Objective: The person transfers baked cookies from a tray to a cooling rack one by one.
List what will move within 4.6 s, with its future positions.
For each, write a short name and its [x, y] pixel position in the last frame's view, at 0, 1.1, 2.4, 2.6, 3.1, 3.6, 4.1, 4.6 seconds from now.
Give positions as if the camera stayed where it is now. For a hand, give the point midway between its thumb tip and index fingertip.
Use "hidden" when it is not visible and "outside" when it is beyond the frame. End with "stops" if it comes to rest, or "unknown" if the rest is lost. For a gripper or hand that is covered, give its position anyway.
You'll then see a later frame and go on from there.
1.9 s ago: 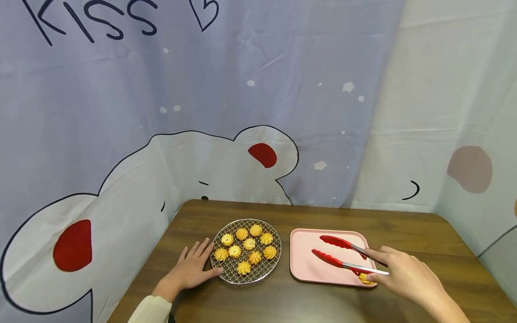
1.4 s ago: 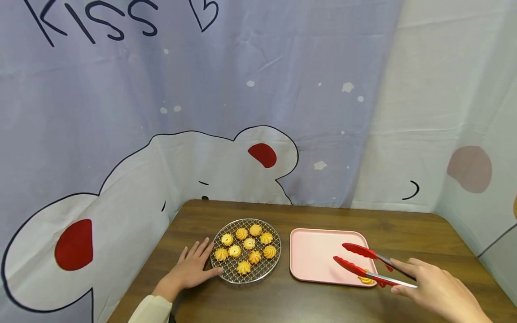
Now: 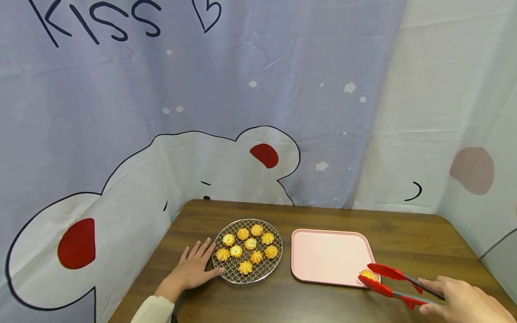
red-tipped metal tongs: [402, 287] [390, 278] [352, 261] [341, 259] [315, 254] [290, 254] [267, 257] [256, 262]
golden swirl cookie: [368, 277] [363, 270] [326, 256] [315, 253] [289, 251] [264, 253] [244, 257] [234, 265]
right hand: [411, 295] [400, 286] [361, 268] [350, 264] [323, 259] [297, 256] [277, 256] [264, 262]

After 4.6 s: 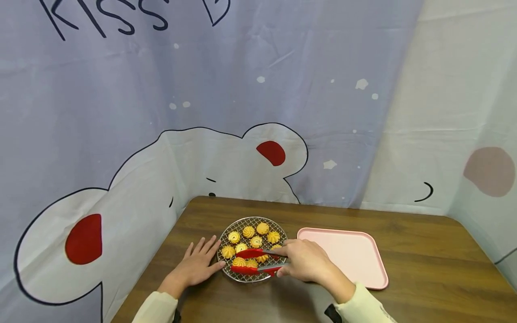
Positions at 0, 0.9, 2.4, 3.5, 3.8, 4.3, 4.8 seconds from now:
red-tipped metal tongs: [263, 261] [257, 264] [297, 247] [346, 244] [358, 245] [378, 251] [401, 258]
right hand: [270, 262] [264, 265] [305, 250] [353, 249] [364, 250] [384, 258] [409, 265]

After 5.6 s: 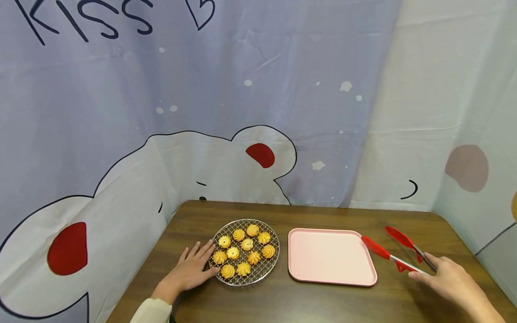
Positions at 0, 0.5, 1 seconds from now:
red-tipped metal tongs: [402, 252] [415, 252] [423, 252]
right hand: [411, 259] [421, 259] [431, 265]

